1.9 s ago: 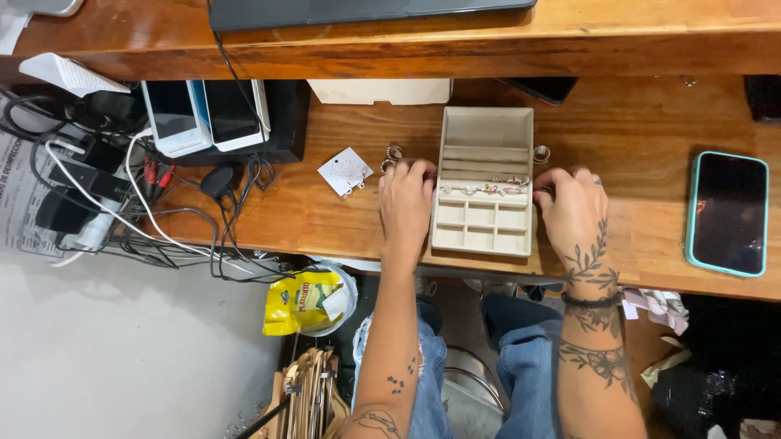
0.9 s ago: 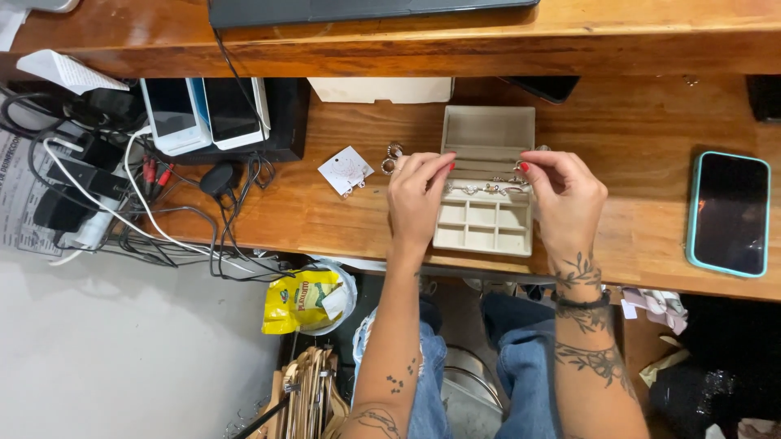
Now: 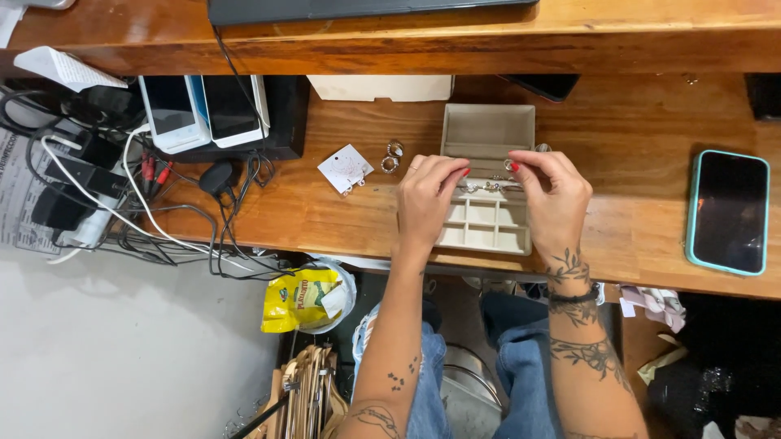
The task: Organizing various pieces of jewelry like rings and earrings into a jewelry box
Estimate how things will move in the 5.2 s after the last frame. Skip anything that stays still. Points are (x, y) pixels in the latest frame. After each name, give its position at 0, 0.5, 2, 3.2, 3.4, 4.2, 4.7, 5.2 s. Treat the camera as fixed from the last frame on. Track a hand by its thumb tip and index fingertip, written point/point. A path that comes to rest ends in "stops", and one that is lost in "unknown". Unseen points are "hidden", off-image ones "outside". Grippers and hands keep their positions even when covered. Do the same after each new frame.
small silver ring: (508, 165) (504, 162) (472, 178) (480, 170) (484, 165) (470, 166) stops
left hand: (466, 168)/(469, 165) (460, 169)/(464, 163) (463, 178)/(466, 173) (459, 182)/(461, 178) (460, 182)/(462, 178) (471, 169)/(471, 164) (464, 167)/(464, 165) (447, 163)/(448, 158)
right hand: (514, 163)/(510, 152) (510, 162)/(509, 155) (480, 179)/(475, 173) (483, 171)/(480, 166) (487, 166)/(483, 161) (481, 172)/(479, 161) stops

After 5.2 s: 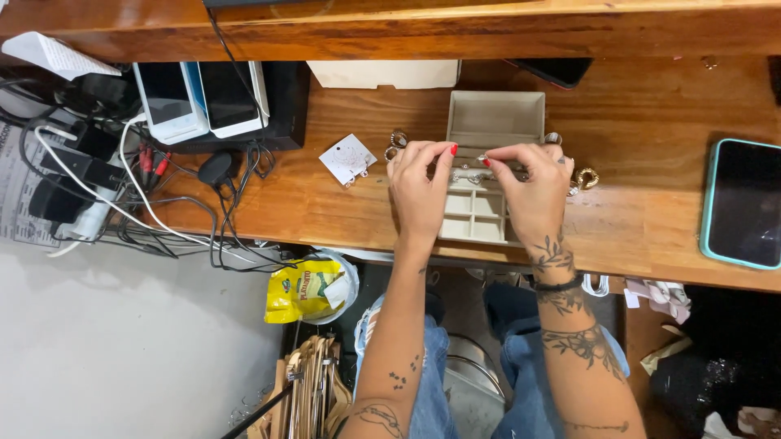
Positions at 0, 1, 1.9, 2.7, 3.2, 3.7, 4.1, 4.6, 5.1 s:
small silver ring: (482, 157) (476, 173) (474, 173) (479, 166) stops
delicate metal ring: hidden hidden hidden (565, 162) (563, 161) (549, 155) (523, 161) hidden hidden
left hand: (453, 151)/(454, 147) (467, 170)/(463, 163) (465, 169)/(464, 165) (376, 155)/(379, 144) (433, 160)/(431, 140) (436, 164)/(436, 151) stops
right hand: (488, 162)/(487, 155) (488, 169)/(489, 168) (488, 170)/(490, 169) (568, 183)/(583, 174) (574, 177)/(568, 167) (557, 156)/(550, 143) (529, 161)/(523, 151) (518, 166)/(512, 157) (517, 166)/(511, 158)

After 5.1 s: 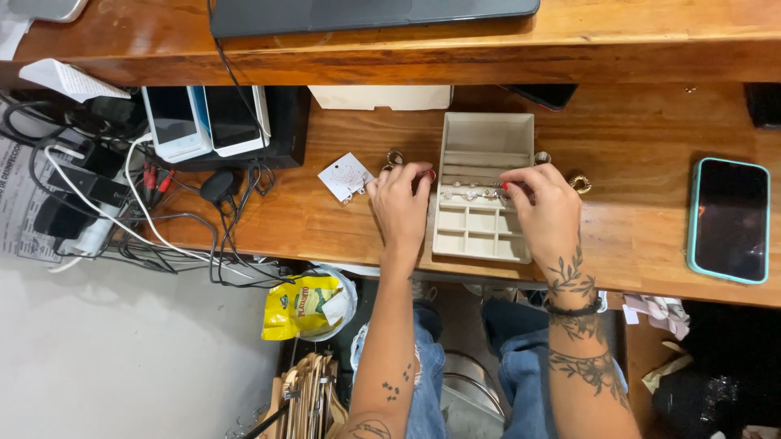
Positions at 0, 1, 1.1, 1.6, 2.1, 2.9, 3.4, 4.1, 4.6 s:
thin silver ring: (431, 176) (431, 175) (431, 174) (430, 174) (430, 174) (429, 175) (429, 175) (443, 172) (475, 173)
left hand: (429, 178)/(430, 169) (428, 178)/(430, 169) (428, 178)/(430, 169) (427, 178)/(430, 168) (427, 178)/(430, 168) (426, 178)/(429, 169) (426, 178)/(428, 169) (440, 171)/(439, 165) (473, 168)/(473, 163)
right hand: (509, 185)/(502, 178) (509, 187)/(501, 179) (509, 186)/(501, 178) (509, 187)/(503, 178) (510, 187)/(503, 179) (510, 187)/(503, 180) (512, 187)/(503, 179) (539, 172)/(533, 161) (530, 169)/(527, 153)

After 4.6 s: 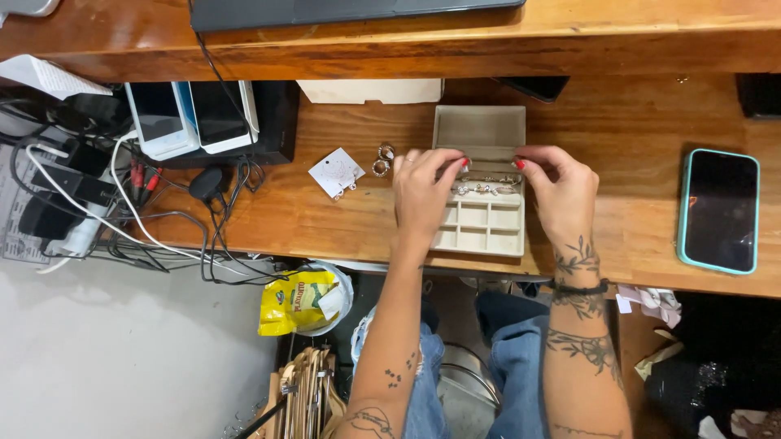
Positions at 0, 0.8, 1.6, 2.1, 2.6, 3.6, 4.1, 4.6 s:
thin silver ring: (465, 167) (489, 166) (488, 164) (486, 163) (487, 166) hidden hidden hidden
left hand: (463, 162)/(464, 157) (487, 171)/(485, 168) (484, 167)/(482, 170) (483, 164)/(481, 159) (478, 173)/(482, 168) (484, 174)/(486, 175) (407, 161)/(402, 150) (389, 167)/(377, 152)
right hand: (521, 162)/(517, 147) (510, 168)/(503, 158) (505, 169)/(497, 153) (516, 166)/(513, 149) (508, 165)/(503, 155) (514, 165)/(514, 149) (654, 150)/(652, 145) (542, 175)/(547, 160)

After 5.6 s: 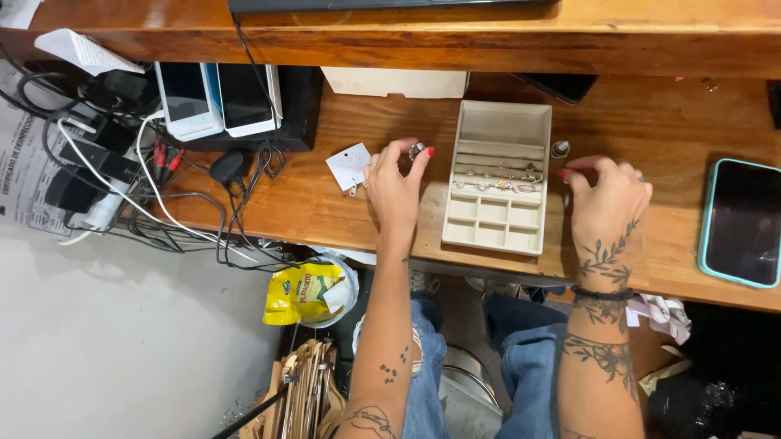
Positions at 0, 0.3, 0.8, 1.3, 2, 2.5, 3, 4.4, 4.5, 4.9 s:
wide silver ring: (417, 151) (418, 152) (419, 151) (425, 156) (432, 158) (435, 158) (451, 159) (469, 160) stops
thin band ring: (563, 171) (565, 163) (561, 163) (557, 163) (558, 162) (560, 160) (556, 156) (477, 163) stops
left hand: (430, 151)/(418, 146) (430, 154)/(422, 137) (430, 154)/(422, 141) (438, 157)/(435, 147) (443, 160)/(440, 149) (443, 160)/(439, 148) (456, 161)/(451, 153) (468, 164)/(470, 157) stops
right hand: (567, 170)/(572, 167) (569, 162)/(576, 161) (564, 164)/(569, 162) (562, 164)/(568, 161) (565, 165)/(567, 162) (566, 165)/(566, 153) (562, 160)/(561, 149) (485, 168)/(484, 166) (484, 166)/(482, 163) (482, 165)/(478, 160)

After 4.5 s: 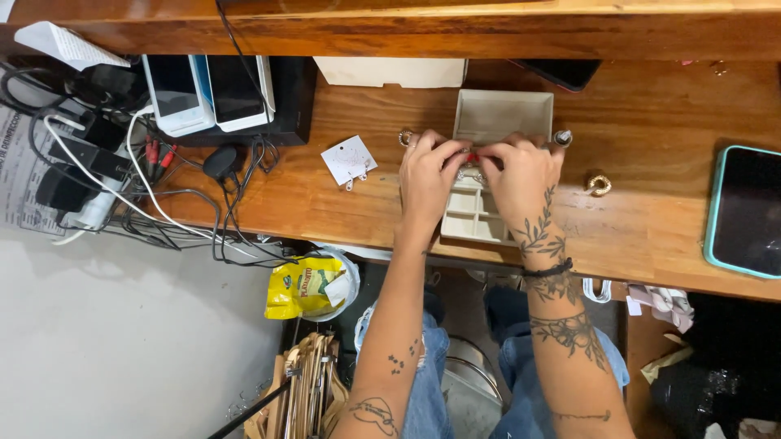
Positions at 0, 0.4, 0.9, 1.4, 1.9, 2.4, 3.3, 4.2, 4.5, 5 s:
wide silver ring: (467, 150) (465, 149) (417, 131) (462, 138) (472, 145) (475, 153) (475, 148) (473, 139) stops
silver ring with large stone: (563, 138) (563, 138) (563, 138) (563, 138) (563, 138) (563, 138) (559, 139) (562, 132) (559, 129) (504, 134)
left hand: (467, 155)/(469, 147) (467, 155)/(470, 144) (422, 139)/(416, 125) (458, 143)/(463, 134) (468, 147)/(474, 140) (471, 153)/(476, 149) (474, 149)/(480, 146) (473, 142)/(476, 135) stops
right hand: (483, 156)/(481, 153) (481, 154)/(477, 149) (572, 120)/(554, 118) (713, 161)/(659, 134) (754, 177)/(692, 143) (652, 129)/(599, 132) (566, 134)/(564, 124) (558, 132)/(560, 108) (562, 124)/(560, 110) (505, 135)/(505, 122)

